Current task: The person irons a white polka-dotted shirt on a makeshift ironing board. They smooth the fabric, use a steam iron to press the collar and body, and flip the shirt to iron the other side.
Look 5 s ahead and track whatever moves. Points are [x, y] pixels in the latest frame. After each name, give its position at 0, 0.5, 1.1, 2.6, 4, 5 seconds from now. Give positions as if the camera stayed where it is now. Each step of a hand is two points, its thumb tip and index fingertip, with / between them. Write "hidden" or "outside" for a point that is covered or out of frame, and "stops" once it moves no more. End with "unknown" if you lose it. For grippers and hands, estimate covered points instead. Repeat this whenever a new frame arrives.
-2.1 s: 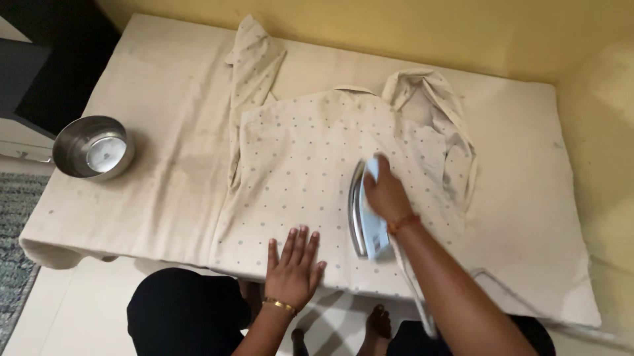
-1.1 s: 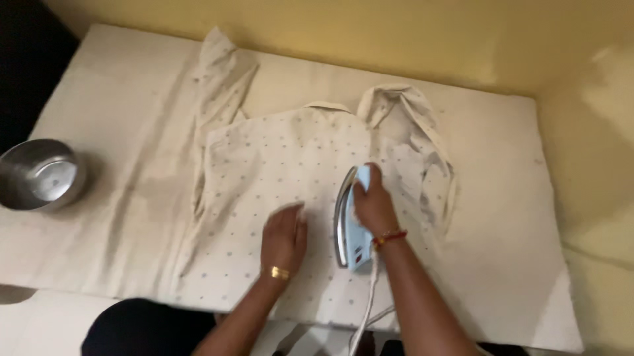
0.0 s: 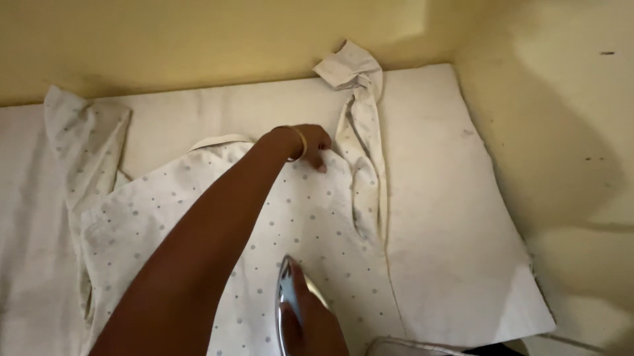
light blue clothes iron: [295, 305] [305, 213] [342, 314] [296, 201] [325, 163] [353, 178]
white polka-dotted shirt: [248, 252] [239, 248] [240, 263] [238, 239] [257, 243] [243, 258]
left hand: [321, 171]/[321, 156] [322, 125]/[322, 127] [292, 284]/[296, 252] [170, 154]/[161, 168] [228, 272]/[200, 239] [202, 257]/[167, 225]
right hand: [285, 292]/[298, 250] [307, 176]/[324, 148] [340, 277]/[360, 241] [288, 162]/[302, 136] [320, 122]/[331, 104] [352, 132]/[370, 112]

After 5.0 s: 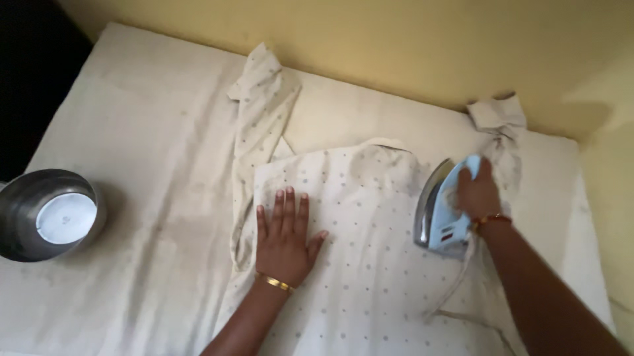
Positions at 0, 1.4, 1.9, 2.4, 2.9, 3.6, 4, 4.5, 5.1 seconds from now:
light blue clothes iron: [447, 208] [439, 276] [421, 314] [420, 324] outside [320, 293] [319, 244] [306, 177] [309, 206]
white polka-dotted shirt: [362, 247] [368, 271] [360, 271] [359, 253] [366, 265] [367, 254] [353, 248] [348, 240] [350, 229]
left hand: [323, 233]/[303, 194] [311, 233]/[288, 190] [299, 248]/[267, 207] [236, 247]/[209, 247] [238, 237]/[227, 243] [280, 198]/[269, 168] [277, 172]/[265, 157] [266, 134]/[256, 141] [251, 129]/[242, 108]
right hand: [466, 168]/[485, 157] [460, 238]/[474, 223] [433, 278]/[449, 255] [432, 285]/[439, 264] [327, 325]/[345, 277] [326, 255]/[342, 220] [317, 208]/[332, 176] [307, 133]/[319, 110] [304, 168]/[314, 144]

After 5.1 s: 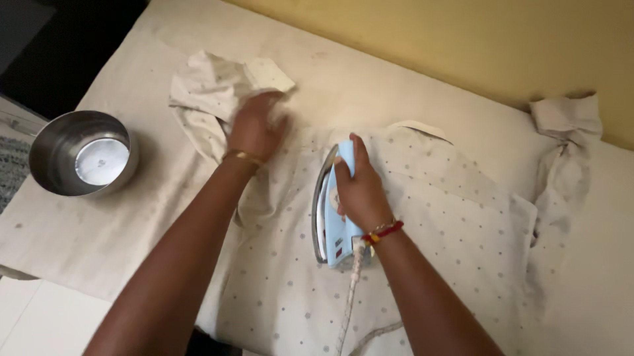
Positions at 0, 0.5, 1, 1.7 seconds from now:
light blue clothes iron: [338, 206] [309, 200] [320, 163] [270, 278]
white polka-dotted shirt: [381, 237] [370, 239] [370, 243] [379, 236]
left hand: [287, 114]/[280, 92] [290, 125]/[276, 130] [277, 125]/[267, 120] [253, 232]/[241, 232]
right hand: [337, 163]/[353, 137] [310, 155]/[327, 130] [322, 116]/[341, 96] [272, 227]/[297, 196]

